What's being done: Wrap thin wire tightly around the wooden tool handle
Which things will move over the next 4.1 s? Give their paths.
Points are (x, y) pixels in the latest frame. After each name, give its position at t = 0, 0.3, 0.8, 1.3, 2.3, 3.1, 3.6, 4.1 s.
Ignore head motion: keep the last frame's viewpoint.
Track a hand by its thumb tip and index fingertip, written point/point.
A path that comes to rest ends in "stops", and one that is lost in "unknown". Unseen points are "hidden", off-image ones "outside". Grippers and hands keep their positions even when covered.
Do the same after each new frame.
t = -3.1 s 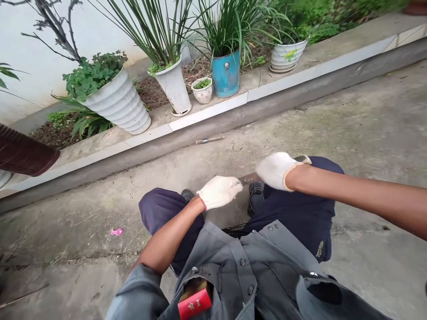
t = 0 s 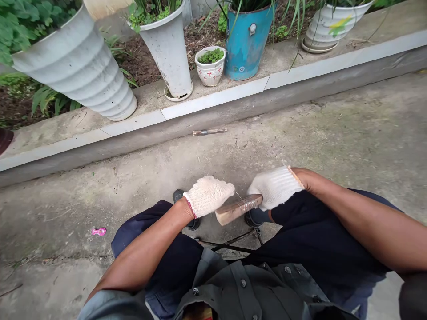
wooden tool handle: (248, 204) (247, 195) (244, 178) (248, 177) (238, 159) (237, 159) (248, 189) (250, 171)
thin wire: (242, 200) (238, 190) (241, 179) (236, 179) (235, 165) (232, 164) (244, 189) (239, 173)
left hand: (228, 195)/(223, 197) (219, 198)/(222, 198) (228, 181)/(223, 181) (219, 193)/(221, 192) (225, 186)/(223, 184) (224, 181)/(221, 180) (228, 178)/(224, 177) (225, 183)/(221, 183)

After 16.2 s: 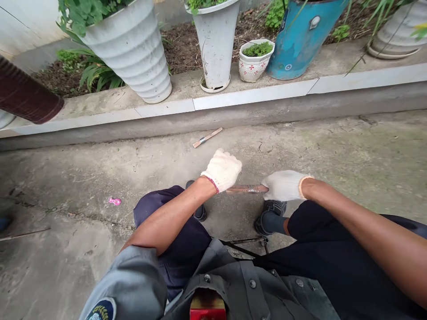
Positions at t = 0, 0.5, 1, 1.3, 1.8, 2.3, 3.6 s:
wooden tool handle: (256, 188) (254, 161) (257, 174) (253, 155) (253, 192) (263, 145) (253, 142)
thin wire: (250, 188) (253, 161) (249, 172) (252, 156) (250, 190) (263, 146) (245, 142)
left hand: (230, 171)/(229, 171) (235, 171)/(232, 173) (232, 173)/(231, 172) (237, 177)/(235, 177) (233, 166)/(228, 168) (237, 161)/(233, 163) (233, 144)/(226, 149)
right hand: (267, 197)/(273, 196) (253, 174)/(264, 176) (265, 180)/(267, 181) (254, 167)/(263, 171) (266, 198)/(271, 196) (261, 158)/(274, 157) (261, 150)/(267, 149)

